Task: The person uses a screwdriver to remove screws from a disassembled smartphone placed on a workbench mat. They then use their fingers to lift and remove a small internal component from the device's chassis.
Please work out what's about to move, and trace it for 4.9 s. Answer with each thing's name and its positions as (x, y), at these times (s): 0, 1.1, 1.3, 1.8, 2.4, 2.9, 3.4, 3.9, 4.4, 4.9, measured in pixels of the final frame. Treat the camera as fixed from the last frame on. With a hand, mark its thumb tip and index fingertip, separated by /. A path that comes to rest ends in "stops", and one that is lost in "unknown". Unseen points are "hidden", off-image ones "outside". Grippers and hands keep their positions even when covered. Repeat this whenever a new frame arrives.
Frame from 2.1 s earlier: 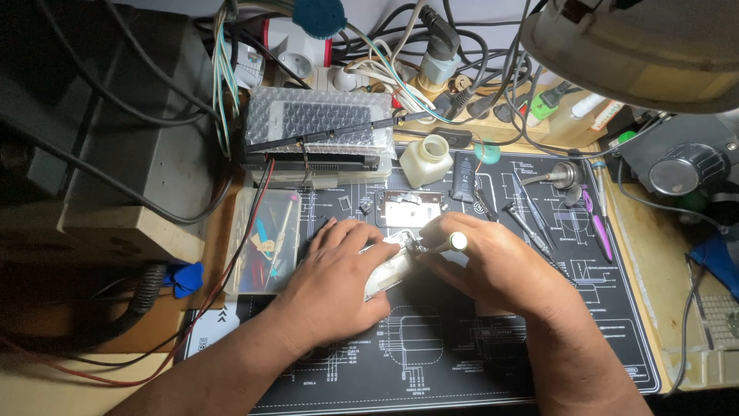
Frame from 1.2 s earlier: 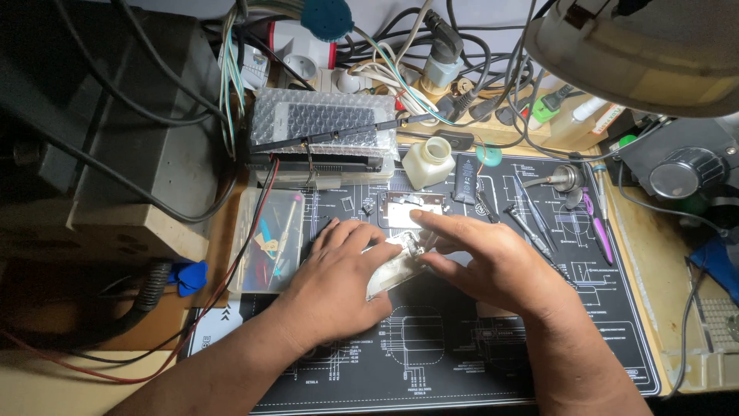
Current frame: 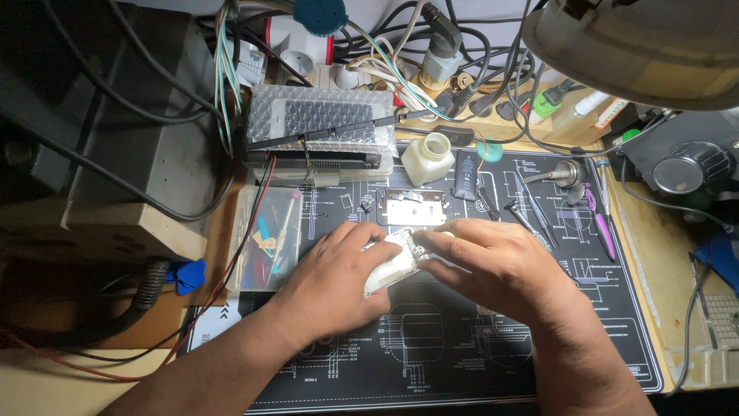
open smartphone chassis: (390, 266) (390, 266) (391, 264) (390, 264) (391, 264) (389, 264) (391, 264) (389, 264) (395, 288) (401, 293)
green-capped screwdriver: hidden (428, 246) (431, 245) (431, 243) (436, 245) (434, 243) (433, 244) (506, 213) (547, 221) (553, 226)
left hand: (377, 294)/(395, 256) (376, 292)/(395, 257) (376, 292)/(395, 257) (376, 294)/(394, 257) (376, 294)/(395, 256) (376, 294)/(394, 256) (376, 294)/(396, 255) (380, 293)/(397, 240) (417, 311)/(398, 227) (394, 281)/(397, 232)
right hand: (433, 259)/(419, 243) (431, 254)/(414, 222) (441, 243)/(422, 222) (447, 237)/(416, 216) (446, 240)/(429, 223) (452, 238)/(425, 213) (445, 237)/(421, 221) (503, 209)/(537, 143) (543, 211)/(538, 195) (442, 222)/(429, 208)

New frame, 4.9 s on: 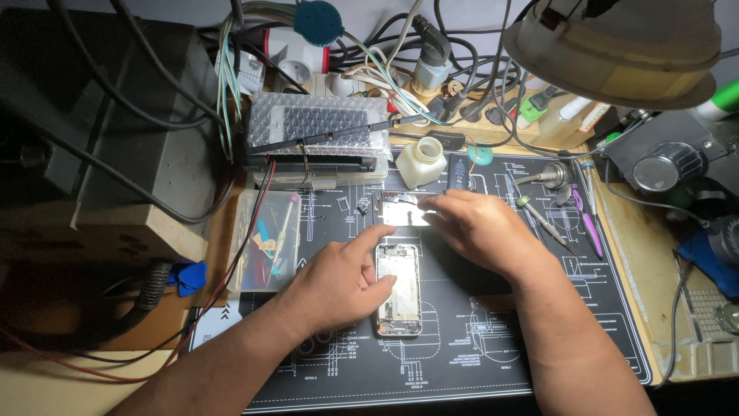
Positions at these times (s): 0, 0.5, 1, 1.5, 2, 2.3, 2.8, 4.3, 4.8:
silver screwdriver with black cap: (513, 223) (513, 223) (513, 223) (513, 223) (513, 223) (513, 223) (513, 223) (465, 190) (453, 195)
tiny metal phone component: hidden hidden (419, 233) (409, 247) (423, 254) (412, 251) (411, 250) hidden hidden
left hand: (391, 278)/(393, 231) (377, 278)/(393, 229) (382, 271)/(388, 224) (381, 272)/(387, 234) (391, 272)/(404, 253) (388, 276)/(410, 256) (394, 276)/(403, 263) stops
right hand: (437, 222)/(424, 208) (426, 216)/(423, 218) (432, 248)/(438, 251) (426, 255)/(436, 263) (440, 266)/(441, 271) (431, 260)/(423, 263) (432, 257)/(435, 268) (458, 204)/(455, 191) (445, 210)/(438, 205)

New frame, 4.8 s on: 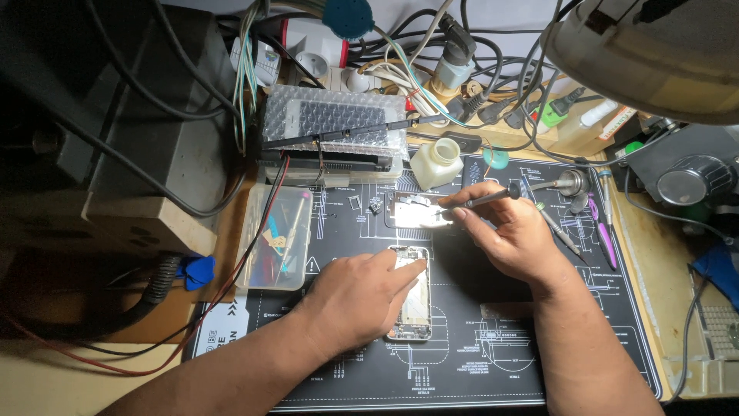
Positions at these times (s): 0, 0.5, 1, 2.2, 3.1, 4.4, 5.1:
silver screwdriver with black cap: (476, 201) (472, 239) (467, 242) (458, 236) (451, 233) (457, 249) (461, 248)
left hand: (403, 287)/(419, 267) (405, 261)/(398, 243) (396, 251)/(399, 251) (392, 252)/(395, 259) (385, 249)/(390, 238) (388, 244)/(392, 242) (387, 246)/(391, 248)
right hand: (461, 214)/(453, 208) (440, 247)/(437, 247) (436, 249)/(434, 250) (434, 246)/(427, 238) (435, 237)/(428, 231) (429, 253)/(420, 248) (433, 255)/(423, 247)

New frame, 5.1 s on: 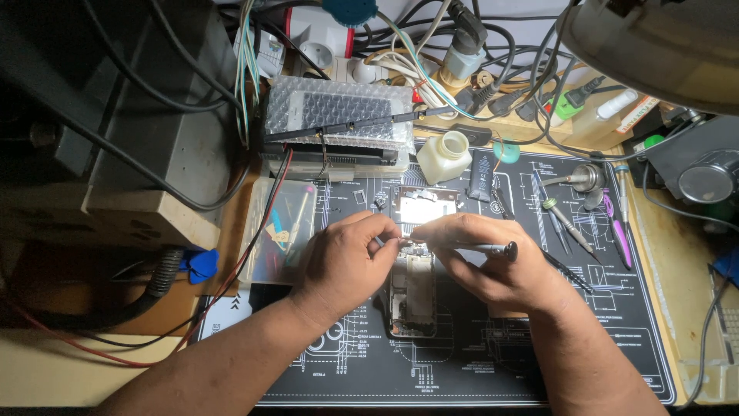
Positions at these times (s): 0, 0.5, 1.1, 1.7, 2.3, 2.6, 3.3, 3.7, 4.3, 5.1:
silver screwdriver with black cap: (466, 246) (466, 245) (465, 245) (480, 240) (483, 244) (477, 243) (469, 242) (468, 243) (466, 240) (465, 238)
left hand: (391, 242)/(395, 245) (391, 244)/(396, 245) (391, 244)/(397, 248) (395, 249)/(397, 246) (413, 274)/(431, 256) (397, 278)/(425, 261) (400, 278)/(424, 262) (402, 278)/(425, 262) (403, 276)/(427, 258) (404, 276)/(432, 254)
right hand: (438, 253)/(427, 244) (436, 253)/(425, 244) (435, 254)/(423, 241) (450, 244)/(442, 238) (464, 249)/(458, 247) (465, 255)/(455, 246) (454, 257)/(451, 246) stops

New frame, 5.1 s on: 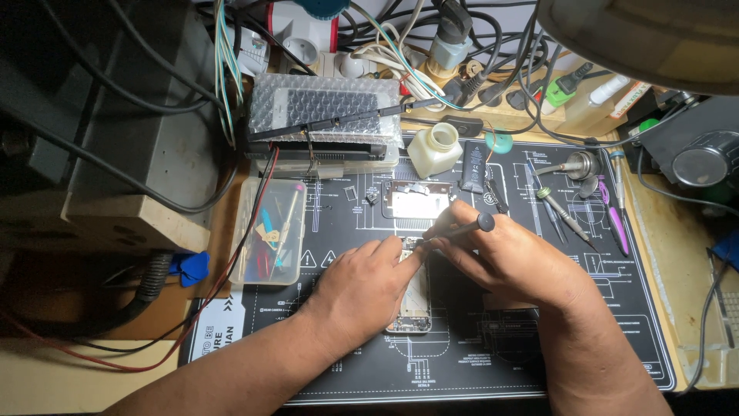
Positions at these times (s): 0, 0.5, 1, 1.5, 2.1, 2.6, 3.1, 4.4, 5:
silver screwdriver with black cap: (455, 231) (454, 232) (444, 232) (437, 216) stops
left hand: (397, 271)/(424, 248) (395, 272)/(424, 249) (397, 274)/(414, 261) (406, 267)/(403, 275) (404, 266)/(411, 269) (402, 268)/(417, 265) (401, 268)/(425, 257) (401, 271)/(401, 280) (401, 268)/(402, 275)
right hand: (442, 249)/(442, 240) (438, 250)/(442, 241) (436, 248)/(447, 238) (433, 236)/(427, 205) (441, 219)/(433, 186) (439, 228)/(422, 193) (437, 220)/(424, 204) (443, 216)/(427, 190) (447, 217)/(430, 186)

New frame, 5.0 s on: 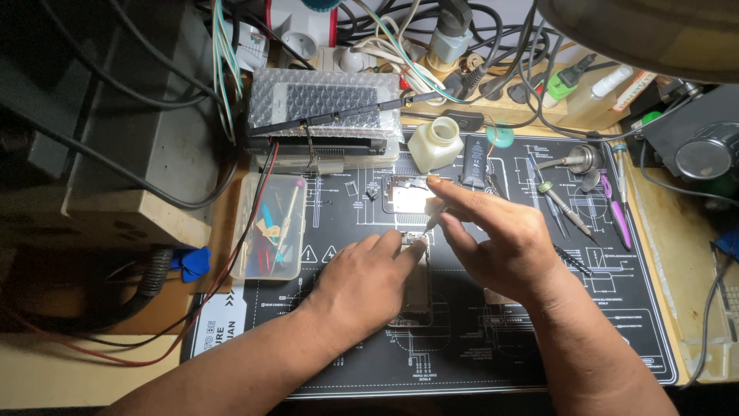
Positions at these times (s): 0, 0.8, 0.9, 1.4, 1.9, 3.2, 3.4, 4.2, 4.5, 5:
silver screwdriver with black cap: (435, 215) (463, 220) (492, 194) (477, 204) (477, 204) (462, 207) (472, 202) (471, 207) stops
left hand: (401, 263)/(402, 270) (396, 260)/(412, 254) (395, 263)/(417, 246) (395, 263)/(420, 243) (396, 264)/(419, 242) (411, 249)/(409, 225) (405, 242)/(405, 228) (404, 238)/(406, 233) stops
right hand: (447, 211)/(429, 181) (451, 227)/(438, 221) (468, 210)/(458, 202) (456, 207)/(453, 203) (456, 209)/(453, 205) (446, 217)/(443, 213) (449, 213)/(446, 206) (453, 219)/(451, 212) stops

